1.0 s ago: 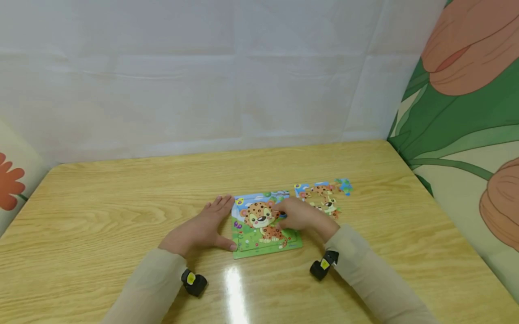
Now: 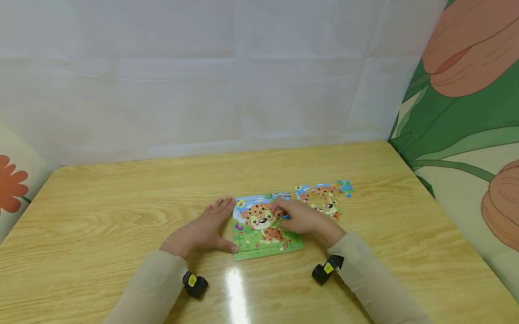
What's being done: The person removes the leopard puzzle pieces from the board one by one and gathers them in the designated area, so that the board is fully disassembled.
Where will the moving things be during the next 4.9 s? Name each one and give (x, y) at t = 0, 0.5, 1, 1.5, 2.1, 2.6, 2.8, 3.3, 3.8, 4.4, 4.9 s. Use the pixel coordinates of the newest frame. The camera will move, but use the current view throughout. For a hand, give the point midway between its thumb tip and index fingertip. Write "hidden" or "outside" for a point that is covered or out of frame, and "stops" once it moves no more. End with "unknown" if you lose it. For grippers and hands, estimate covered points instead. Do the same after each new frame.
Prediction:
blue and green puzzle piece: (281, 214) (289, 210) (307, 208) (327, 204) (346, 202) (352, 203) stops
right hand: (260, 219) (264, 205) (283, 203) (301, 199) (318, 197) (325, 195) (328, 195) (330, 195) (333, 196) (333, 195) (338, 185)

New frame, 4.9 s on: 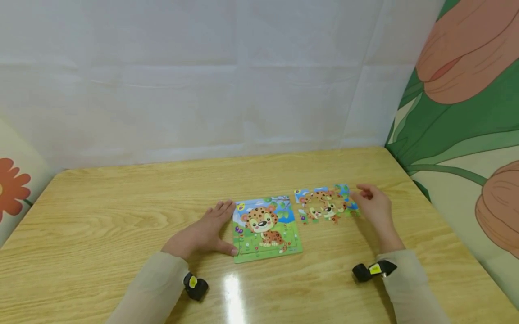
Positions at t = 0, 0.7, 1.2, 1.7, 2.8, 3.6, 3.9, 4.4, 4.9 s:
right hand: (336, 189) (305, 191) (283, 197) (262, 208) (227, 227) (231, 239) stops

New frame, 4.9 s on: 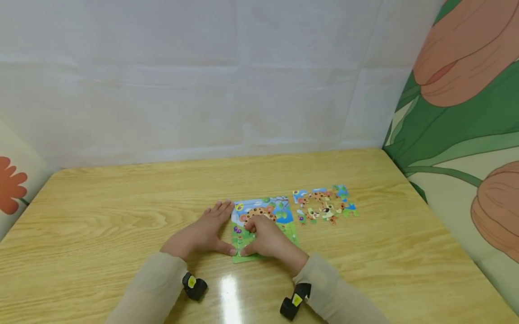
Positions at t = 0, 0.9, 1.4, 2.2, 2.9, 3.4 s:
green grass corner puzzle piece: (247, 242) (249, 245) (251, 242) (260, 237) (272, 233) (280, 233)
right hand: (227, 240) (229, 233) (232, 227) (242, 223) (256, 219) (264, 219)

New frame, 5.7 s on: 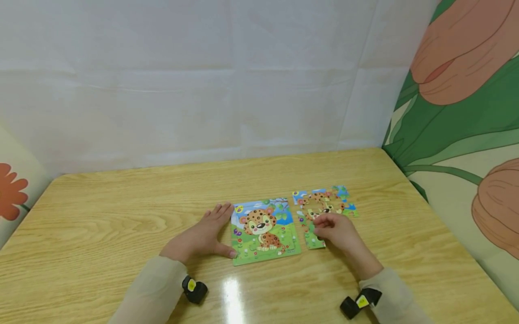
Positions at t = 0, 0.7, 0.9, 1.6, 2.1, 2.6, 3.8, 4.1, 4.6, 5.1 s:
right hand: (297, 226) (296, 225) (296, 225) (299, 215) (292, 213) (273, 219) (244, 239) stops

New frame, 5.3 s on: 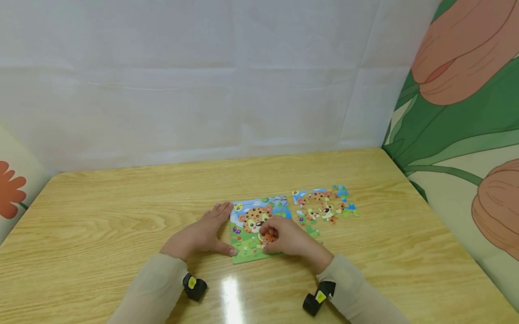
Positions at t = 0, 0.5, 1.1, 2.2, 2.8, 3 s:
right hand: (245, 240) (245, 241) (246, 241) (250, 227) (258, 220) unknown

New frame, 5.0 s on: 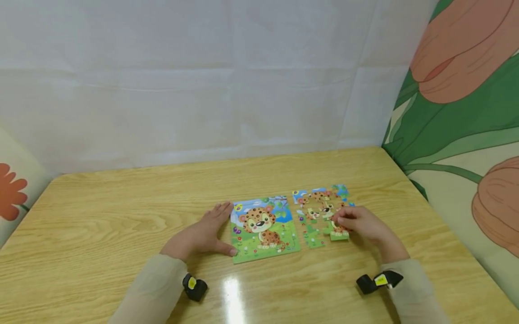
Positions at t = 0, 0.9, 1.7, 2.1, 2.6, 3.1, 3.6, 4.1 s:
right hand: (317, 219) (316, 221) (317, 220) (318, 217) (319, 206) (306, 205) (289, 212) (275, 219)

